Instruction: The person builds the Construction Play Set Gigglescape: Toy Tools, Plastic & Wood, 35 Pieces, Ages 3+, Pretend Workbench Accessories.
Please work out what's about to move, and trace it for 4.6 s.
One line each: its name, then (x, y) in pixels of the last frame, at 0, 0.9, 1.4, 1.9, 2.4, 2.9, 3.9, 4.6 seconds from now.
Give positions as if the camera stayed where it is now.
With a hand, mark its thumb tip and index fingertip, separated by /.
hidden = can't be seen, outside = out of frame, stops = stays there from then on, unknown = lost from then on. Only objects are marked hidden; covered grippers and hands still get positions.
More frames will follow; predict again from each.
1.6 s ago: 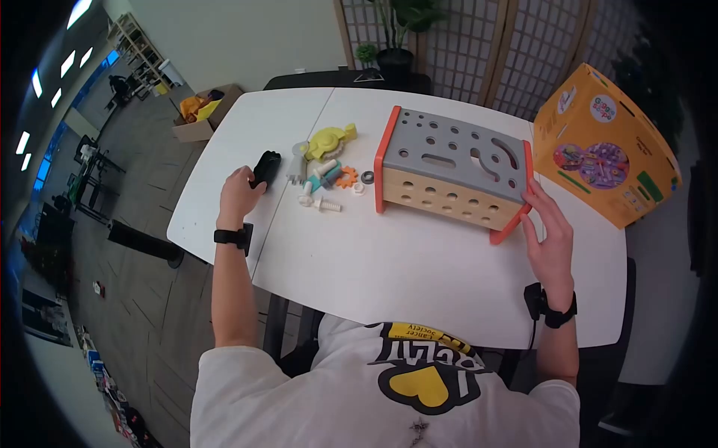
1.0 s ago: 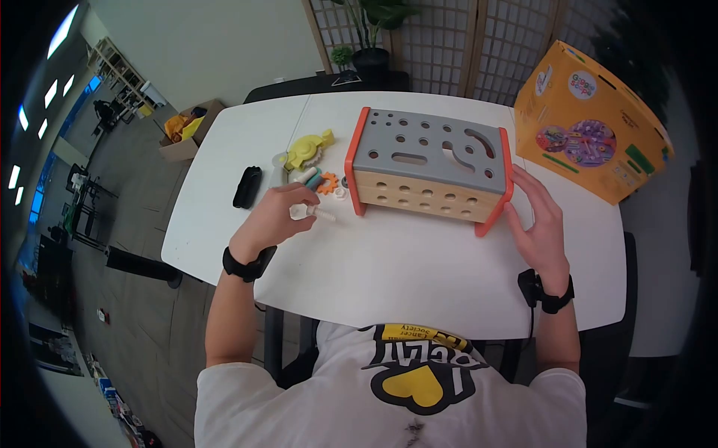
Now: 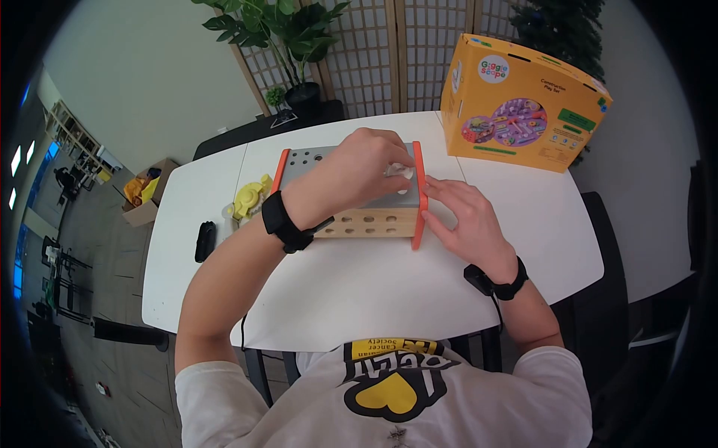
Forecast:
large white toy bolt: (398, 171) (384, 183) (399, 188) (395, 177) (401, 182) (400, 186) (402, 185) hidden
left hand: (404, 183)/(409, 168) (378, 194)/(377, 172) (401, 182)/(404, 169) (396, 180)/(405, 173) (394, 177)/(400, 175) (392, 172)/(397, 172) (401, 171)/(405, 167) (396, 177)/(400, 172)

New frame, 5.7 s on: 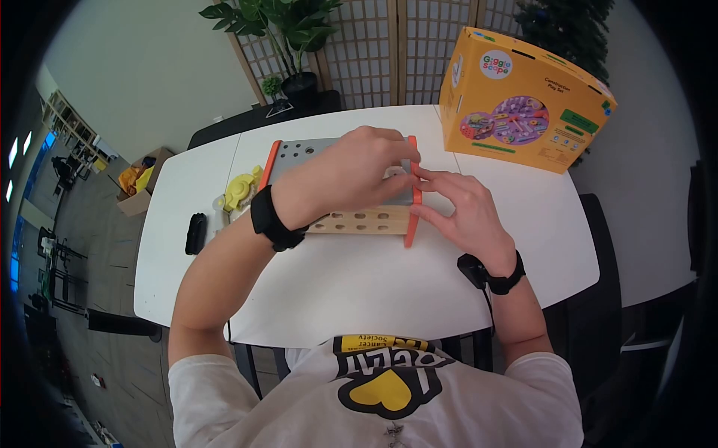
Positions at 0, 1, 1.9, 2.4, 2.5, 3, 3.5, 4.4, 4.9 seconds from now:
large white toy bolt: (395, 172) (396, 186) stops
left hand: (408, 182)/(409, 172) (388, 185)/(400, 185) (394, 170)/(402, 167) (381, 180)/(392, 184) (384, 170)/(395, 174) (388, 181)/(400, 183) (384, 180)/(383, 180) (392, 186)/(390, 181) (394, 171)/(391, 168)

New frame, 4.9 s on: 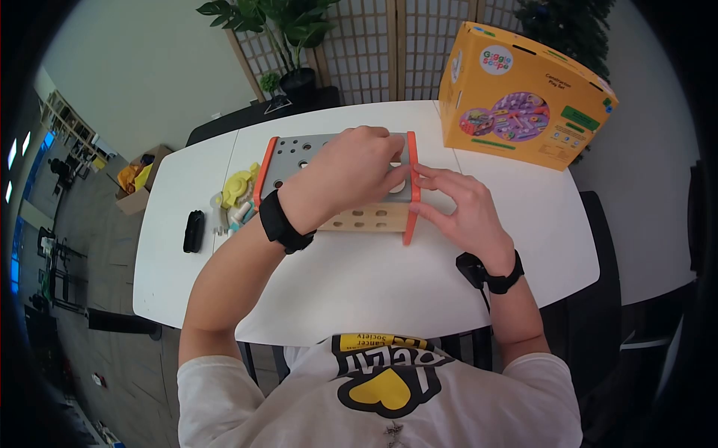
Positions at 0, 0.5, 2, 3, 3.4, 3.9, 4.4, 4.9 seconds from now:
wooden toy toolbox with orange ends: (350, 204) (350, 204) (336, 190) (340, 185) (342, 183) (391, 193) (387, 186) (379, 201)
large white toy bolt: (397, 185) (396, 189) (370, 201) (370, 201) (370, 201) (439, 171) (422, 129) (393, 145)
gray toy bolt: hidden hidden (244, 219) (334, 225) (352, 220) (425, 212) (423, 172) (373, 154)
left hand: (392, 167)/(389, 164) (377, 192)/(397, 183) (243, 229)/(240, 219) (344, 240)/(330, 226) (358, 239)/(336, 230) (314, 246)/(345, 239) (317, 229)/(330, 210) (310, 228)/(301, 193)
right hand: (416, 206)/(422, 185) (415, 206)/(423, 185) (412, 234)/(410, 203) (396, 240)/(397, 211) (413, 232)/(410, 205) (465, 201)/(464, 174) (469, 193)/(465, 175) (462, 181)/(458, 146)

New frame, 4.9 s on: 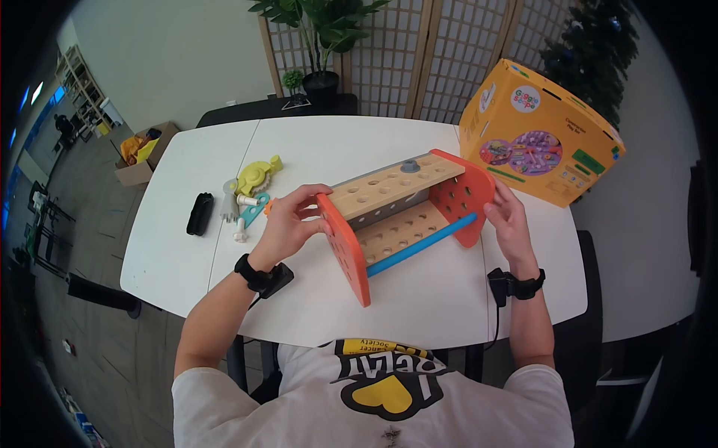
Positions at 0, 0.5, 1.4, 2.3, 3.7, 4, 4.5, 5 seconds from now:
large white toy bolt: (428, 162) (401, 170) (386, 188) stops
gray toy bolt: (409, 167) (387, 175) (375, 203) stops
gray toy nut: (293, 207) (293, 207) (299, 205) (388, 160) (390, 205) (386, 207) stops
left hand: (335, 228)/(330, 192) (331, 232)/(324, 219) (297, 204)/(294, 198) (387, 180)/(383, 162) (368, 200)/(358, 202) stops
right hand: (485, 204)/(484, 172) (475, 184)/(468, 164) (448, 151)/(436, 138) (398, 163)/(389, 150) (393, 205)/(396, 203) (388, 202)/(392, 201) (387, 201)/(390, 210) (381, 192)/(388, 208)

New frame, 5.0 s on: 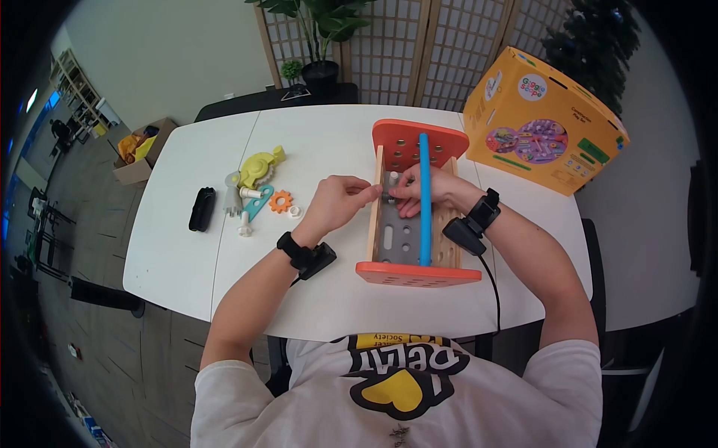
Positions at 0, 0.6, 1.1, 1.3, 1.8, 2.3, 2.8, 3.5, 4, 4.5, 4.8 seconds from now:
right hand: (389, 181)/(396, 198) (391, 193)/(399, 190) (390, 178)/(399, 185) (393, 196)/(400, 190) (389, 177)/(397, 187) (389, 185)/(398, 202) (392, 202)/(399, 199) (393, 197)/(398, 195) (396, 180)/(396, 195) (392, 195)/(395, 199) (393, 185)/(395, 195)

